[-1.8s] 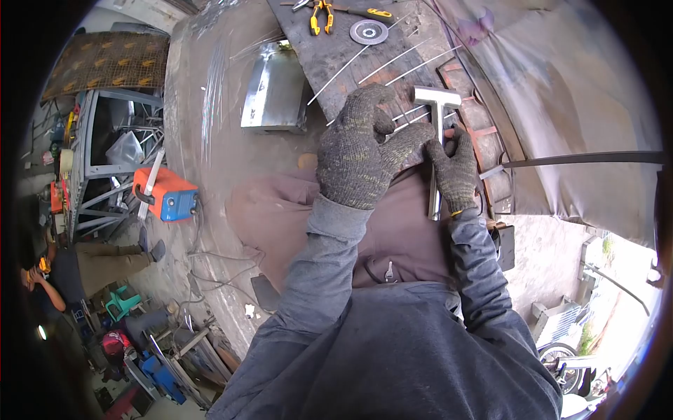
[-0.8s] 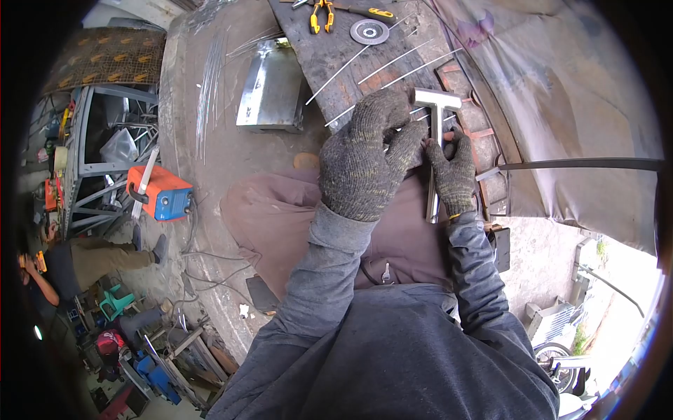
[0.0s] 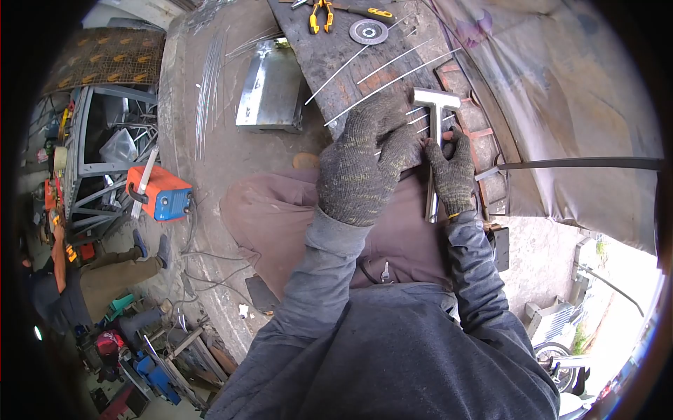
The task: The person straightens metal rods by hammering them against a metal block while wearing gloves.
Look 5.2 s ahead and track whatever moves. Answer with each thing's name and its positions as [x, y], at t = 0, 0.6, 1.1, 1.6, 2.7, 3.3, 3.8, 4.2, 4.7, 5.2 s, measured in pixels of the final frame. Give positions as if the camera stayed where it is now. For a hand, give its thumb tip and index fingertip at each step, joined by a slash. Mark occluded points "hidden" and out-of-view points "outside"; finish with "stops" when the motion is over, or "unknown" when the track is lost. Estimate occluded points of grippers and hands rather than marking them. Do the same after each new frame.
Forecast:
steel T-shaped hammer: [435, 134] [439, 134] [423, 118] [398, 120] [444, 132] [444, 133] [444, 133] [430, 114] [407, 115] [427, 125]
short thin metal rod: hidden [361, 130] [361, 127] [361, 130] hidden [411, 123] [353, 130] [359, 129] [359, 130] [349, 128]
left hand: [408, 137]/[389, 104] [323, 171]/[320, 158] [319, 167]/[317, 156] [318, 171]/[318, 160] [386, 138]/[358, 103] [404, 133]/[372, 93] [321, 159]/[305, 144] [315, 166]/[308, 153] [316, 167]/[311, 155] [317, 159]/[301, 145]
right hand: [427, 142]/[443, 141] [445, 122]/[427, 132] [421, 133]/[417, 143] [399, 138]/[411, 122] [447, 129]/[435, 142] [449, 131]/[438, 148] [448, 132]/[437, 149] [423, 136]/[431, 118] [409, 140]/[420, 113] [420, 139]/[423, 142]

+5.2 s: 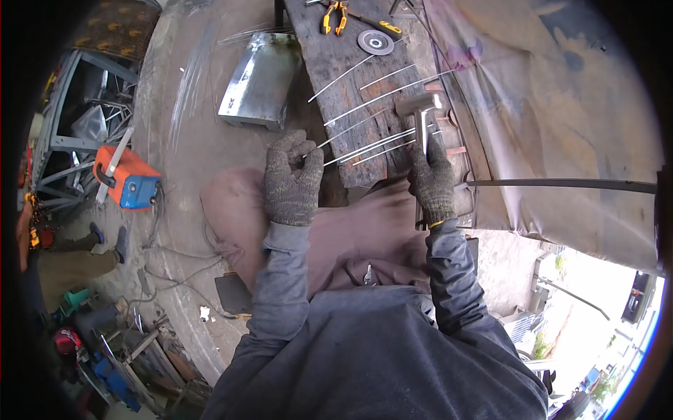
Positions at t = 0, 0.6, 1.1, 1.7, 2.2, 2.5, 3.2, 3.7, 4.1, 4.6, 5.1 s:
steel T-shaped hammer: [422, 136] [436, 146] stops
short thin metal rod: [345, 130] [408, 141] [410, 136] [409, 137] [350, 125] [361, 144] [377, 141] [377, 141] [377, 141] hidden hidden
short thin metal rod: [387, 77] [387, 77] [387, 77] [387, 77] [387, 77] [387, 77] [387, 77] [401, 71] hidden hidden hidden
left hand: [319, 154]/[305, 138] [413, 147]/[391, 109] [417, 144]/[393, 98] [415, 142]/[392, 99] [303, 134]/[291, 128] [330, 151]/[320, 146] [331, 139]/[311, 128] [371, 89]/[364, 82] [355, 75]/[346, 70] [396, 123]/[387, 98] [413, 122]/[394, 112]
right hand: [414, 149]/[414, 152] [431, 146]/[424, 153] stops

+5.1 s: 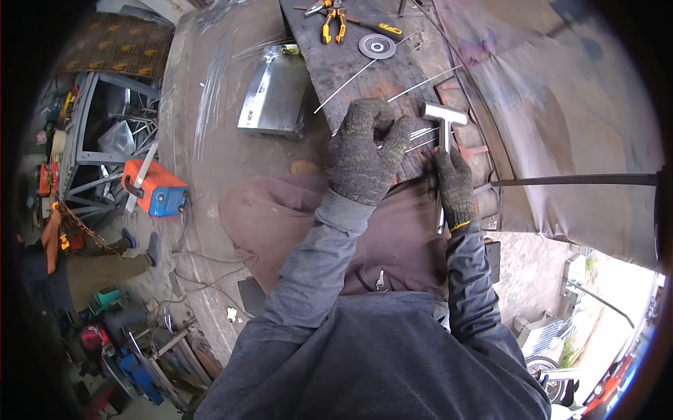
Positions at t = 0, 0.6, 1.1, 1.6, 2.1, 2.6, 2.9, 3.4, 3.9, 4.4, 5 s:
short thin metal rod: hidden hidden [328, 120] [335, 104] [341, 90] [323, 28] [352, 37] [338, 48] [331, 60] [325, 62] [348, 52]
long thin metal rod: [397, 96] [397, 96] [397, 96] [392, 99] [390, 57] [390, 57] [390, 57] [386, 49] [380, 56] [389, 59] [389, 59]
long thin metal rod: [359, 72] [359, 72] [359, 72] [359, 72] [359, 72] [359, 72] [359, 72] [359, 72] [376, 61] [392, 52] [392, 52]
left hand: [407, 127]/[387, 118] [404, 126]/[385, 121] [268, 127]/[263, 128] [320, 141]/[309, 135] [315, 119]/[310, 116] [319, 58]/[311, 52] [332, 57]/[330, 43] [323, 68]/[313, 59] [330, 91]/[310, 75] [320, 81]/[301, 76] [324, 98]/[321, 88]

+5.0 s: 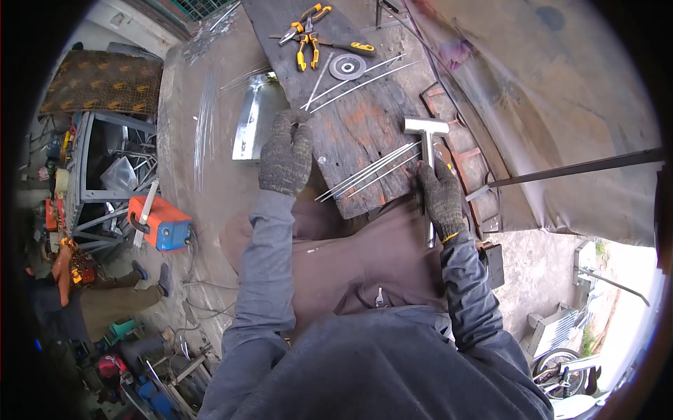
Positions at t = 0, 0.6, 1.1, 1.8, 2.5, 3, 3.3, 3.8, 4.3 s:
short thin metal rod: [319, 81] [357, 134] [323, 102] [352, 122] [330, 107] [331, 106] [333, 108] [339, 106] hidden
long thin metal rod: [360, 85] [360, 85] [345, 82] [352, 101] [352, 90] [350, 88] [351, 89] [336, 98] [336, 98]
long thin metal rod: [348, 80] [348, 80] [341, 85] [334, 90] [343, 84] [344, 84] [343, 85] [333, 91] [333, 91]
left hand: [301, 130]/[298, 120] [326, 156]/[329, 151] [299, 119]/[301, 117] [315, 140]/[320, 133] [304, 124]/[306, 122] [304, 123]/[306, 120] [308, 125]/[311, 122] [315, 134]/[322, 128] [353, 160]/[356, 137]

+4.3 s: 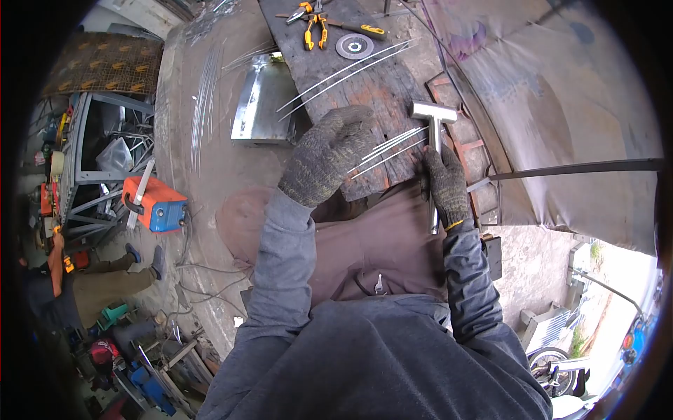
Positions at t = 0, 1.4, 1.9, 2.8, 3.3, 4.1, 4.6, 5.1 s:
steel T-shaped hammer: [435, 145] [434, 145] [434, 143] [434, 143] [435, 144] [418, 126] [392, 121] [397, 126]
short thin metal rod: [388, 159] [388, 159] [388, 159] [388, 159] [388, 159] [374, 131] [378, 141] [382, 156]
left hand: [362, 138]/[366, 116] [379, 121]/[367, 107] [398, 126]/[366, 95] [307, 159]/[301, 146] [314, 166]/[311, 156] [316, 158]/[315, 157] [307, 155]/[304, 152] [313, 156]/[307, 151]
right hand: [429, 149]/[422, 154] [428, 148]/[422, 154] [427, 148]/[422, 155] [429, 148]/[424, 157] [431, 147]/[427, 159] [410, 133]/[409, 143] [382, 138]/[392, 135] [386, 143]/[396, 145]

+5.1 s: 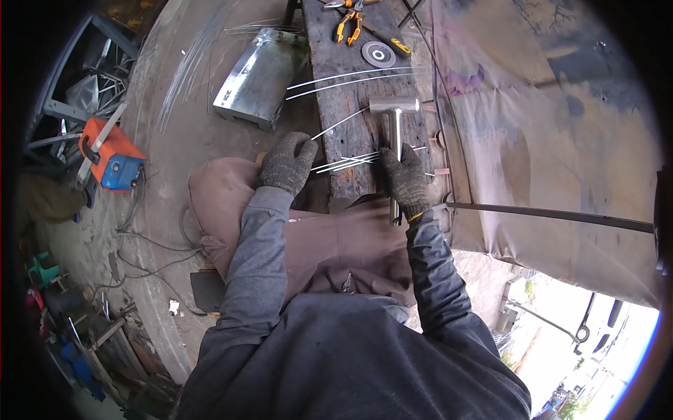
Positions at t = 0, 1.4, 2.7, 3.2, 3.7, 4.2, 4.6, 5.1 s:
steel T-shaped hammer: [396, 139] [407, 143] [413, 142] stops
short thin metal rod: [346, 120] [355, 119] hidden hidden hidden [362, 131] [342, 132] [348, 128]
left hand: [313, 145]/[306, 138] [344, 175]/[339, 167] [403, 161]/[403, 147] [407, 147]/[399, 133] [403, 145]/[398, 127] [337, 161]/[332, 149] [299, 164]/[296, 157] [306, 161]/[304, 149]
right hand: [384, 152]/[389, 156] [392, 152]/[390, 157] [401, 147]/[401, 150] [403, 145]/[401, 150] [403, 145]/[401, 153] [403, 147]/[396, 154] [403, 147]/[398, 150] [405, 146]/[401, 154]

